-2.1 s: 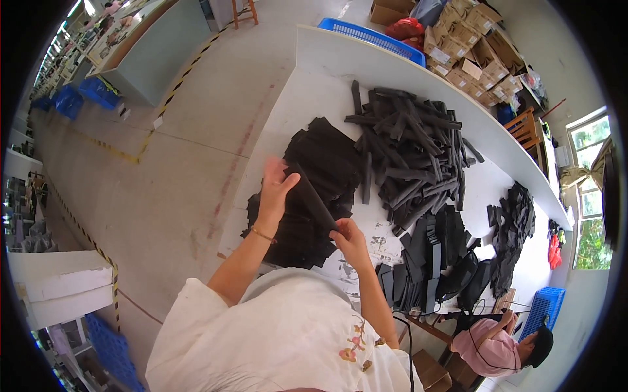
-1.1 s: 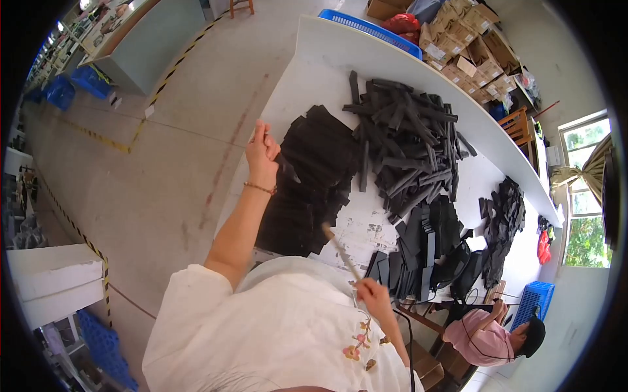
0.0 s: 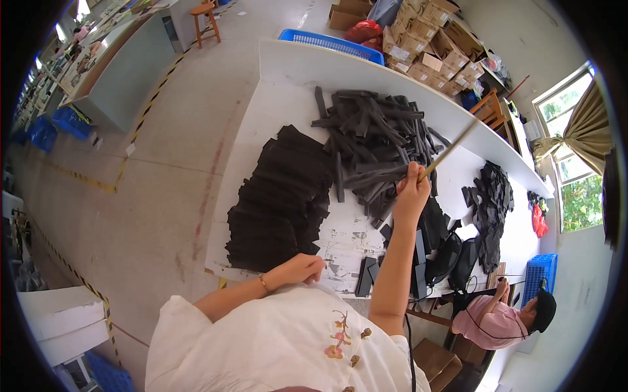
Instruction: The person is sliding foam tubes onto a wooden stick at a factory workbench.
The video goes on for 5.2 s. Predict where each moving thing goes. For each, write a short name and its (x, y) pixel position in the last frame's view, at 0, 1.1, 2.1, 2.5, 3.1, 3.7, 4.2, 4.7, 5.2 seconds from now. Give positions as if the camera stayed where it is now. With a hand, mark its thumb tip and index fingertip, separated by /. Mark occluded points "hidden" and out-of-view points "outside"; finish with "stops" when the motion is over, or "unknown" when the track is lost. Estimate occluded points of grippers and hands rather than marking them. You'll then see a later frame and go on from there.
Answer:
wooden stick: (446, 151) (404, 129) hidden hidden (294, 196) (299, 234) (334, 235) (416, 225) (384, 202)
black foam tube: hidden hidden (317, 213) (271, 189) (289, 195) (281, 209) hidden hidden hidden
left hand: (324, 263)/(319, 274) (292, 193)/(293, 186) (321, 211)/(325, 201) (282, 194)/(293, 188) (290, 184)/(295, 181) (270, 171)/(272, 171) (253, 166)/(264, 170) (288, 191)/(293, 199) (294, 200)/(297, 209)
right hand: (415, 163)/(406, 174) (397, 158)/(396, 157) (322, 222)/(324, 215) (301, 222)/(300, 218) (309, 233)/(309, 235) (314, 267)/(314, 267) (352, 271)/(347, 268) (391, 236)/(392, 237) (382, 225)/(384, 225)

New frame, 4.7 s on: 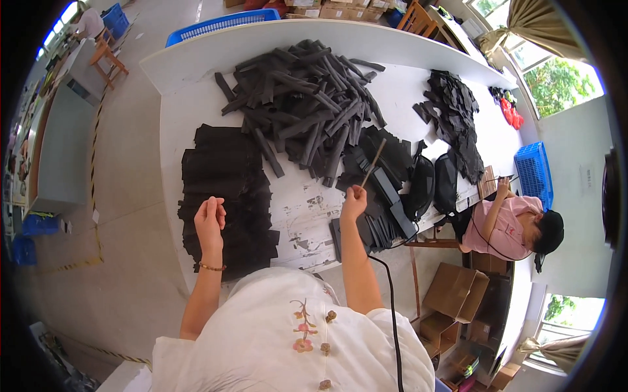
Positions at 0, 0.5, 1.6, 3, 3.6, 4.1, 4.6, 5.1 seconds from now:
wooden stick: (372, 166) (330, 155) (373, 177) (341, 191) (326, 208) (367, 348) (378, 389) (379, 383)
black foam tube: hidden hidden (340, 222) (308, 249) (304, 239) (290, 227) stops
left hand: (212, 197)/(223, 201) (223, 201)/(232, 208) (341, 223)/(333, 229) (315, 203)/(315, 195) (306, 197)/(312, 198) (306, 194)/(308, 200) (300, 196)/(304, 201) (306, 197)/(305, 204)
right hand: (349, 187)/(352, 188) (337, 179)/(339, 178) (356, 221)/(359, 222) (325, 234)/(333, 232) (326, 248)/(330, 242) (353, 382)/(352, 381) (370, 388)/(367, 384) (370, 382)/(366, 382)

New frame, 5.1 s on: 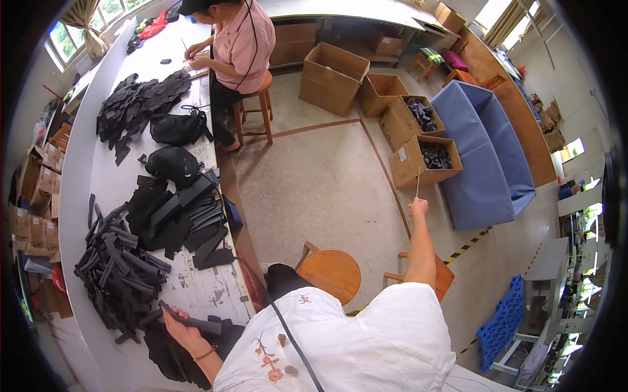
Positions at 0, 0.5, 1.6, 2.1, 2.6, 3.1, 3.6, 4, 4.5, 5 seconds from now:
wooden stick: (418, 184) hidden (66, 272) (155, 308) (168, 316) (168, 330) (182, 338) (194, 343) (192, 335) (192, 328)
black foam tube: (190, 321) (199, 324) (102, 307) hidden hidden hidden hidden hidden hidden hidden
black foam tube: hidden hidden hidden hidden hidden (172, 346) (183, 351) (185, 352) (185, 338) (191, 363)
left hand: (162, 308)/(169, 308) (173, 315)/(177, 313) (194, 355)/(193, 353) (171, 354)/(168, 355) (169, 353)/(167, 353) (165, 356)/(164, 355) (168, 365)/(166, 357) (167, 363)/(168, 357) (169, 377)/(166, 357) outside/(171, 386)
right hand: (415, 196)/(415, 200) (348, 266)/(352, 261) (85, 294)/(85, 284) (160, 294)/(161, 294) (176, 304)/(173, 302) (171, 314)/(166, 315) (191, 343)/(189, 345) (198, 340)/(200, 339) (204, 326)/(209, 325) (208, 320)/(210, 317)

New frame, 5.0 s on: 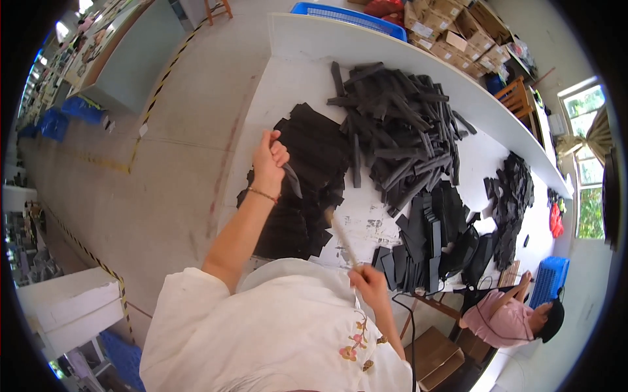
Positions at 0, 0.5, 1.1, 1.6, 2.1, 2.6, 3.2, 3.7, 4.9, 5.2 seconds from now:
wooden stick: (343, 239) (332, 202) (459, 143) (396, 173) (377, 122) (357, 182) (352, 187) hidden (313, 214) (321, 239)
black foam tube: (289, 174) (307, 229) (393, 197) (349, 207) (362, 185) (396, 119) stops
black foam tube: hidden hidden hidden hidden hidden hidden (321, 163) (306, 182) (299, 184) (301, 200)
left hand: (266, 129)/(276, 136) (295, 137)/(305, 136) (336, 249)/(331, 259) (354, 186)/(352, 183) (307, 139)/(307, 142) (319, 159)/(319, 156) (321, 161)/(321, 158) (308, 172)/(315, 169) (306, 169)/(311, 169) (291, 159)/(299, 166)
right hand: (350, 275)/(350, 274) (337, 234)/(338, 231) (435, 168)/(425, 171) (362, 198)/(362, 200) (373, 164)/(375, 167) (378, 203)/(379, 197) (374, 206)/(373, 199) (325, 216)/(321, 207) (321, 241)/(319, 243) (339, 277)/(339, 281)

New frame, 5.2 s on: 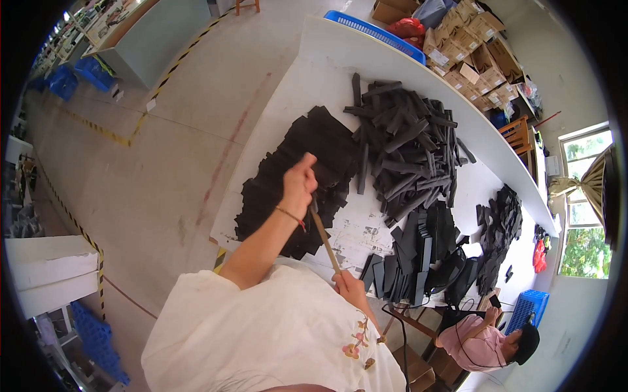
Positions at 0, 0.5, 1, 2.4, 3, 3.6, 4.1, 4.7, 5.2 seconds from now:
wooden stick: (324, 237) (332, 240) (336, 184) (454, 145) (403, 146) (370, 148) (412, 146) (367, 192) (345, 206)
black foam tube: (311, 196) (321, 195) (343, 210) (399, 180) (365, 189) (363, 200) hidden hidden hidden
black foam tube: hidden hidden hidden hidden hidden hidden hidden (340, 161) (323, 190)
left hand: (309, 155)/(314, 163) (320, 166)/(331, 186) (352, 175)/(353, 181) (395, 166)/(397, 160) (377, 161)/(377, 165) (367, 169)/(362, 183) (336, 164)/(337, 160) (341, 160)/(341, 157) (322, 158)/(324, 152)
right hand: (336, 276)/(335, 280) (345, 274)/(342, 278) (342, 224)/(349, 218) (427, 170)/(423, 166) (380, 182)/(386, 186) (372, 191)/(373, 189) (414, 182)/(415, 177) (386, 219)/(386, 213) (335, 219)/(329, 214)

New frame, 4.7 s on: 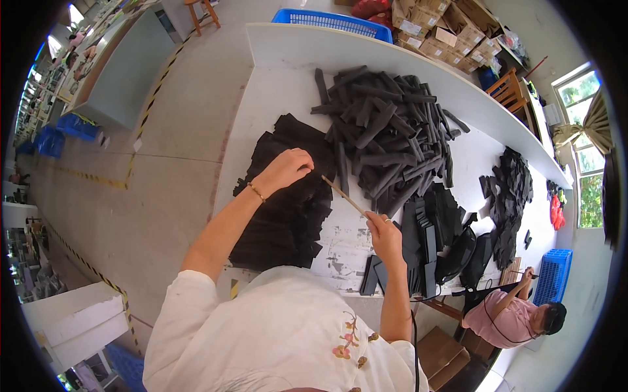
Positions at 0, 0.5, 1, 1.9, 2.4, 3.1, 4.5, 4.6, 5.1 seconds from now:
wooden stick: (344, 196) (324, 216) (305, 234) (333, 209) (355, 172) (328, 183) (347, 203) stops
black foam tube: (308, 171) (294, 208) (287, 211) (313, 230) (320, 231) (315, 223) hidden hidden hidden
left hand: (309, 170)/(308, 167) (281, 178)/(284, 169) (280, 175)/(288, 178) (293, 169)/(298, 172) (321, 217)/(324, 219) (318, 199)/(320, 206) (297, 177)/(296, 172) stops
right hand: (371, 221)/(370, 214) (316, 233)/(309, 228) (316, 262)/(315, 264) (317, 256)/(329, 240) (333, 216)/(336, 222) (321, 227)/(332, 232) (373, 229)/(375, 222) stops

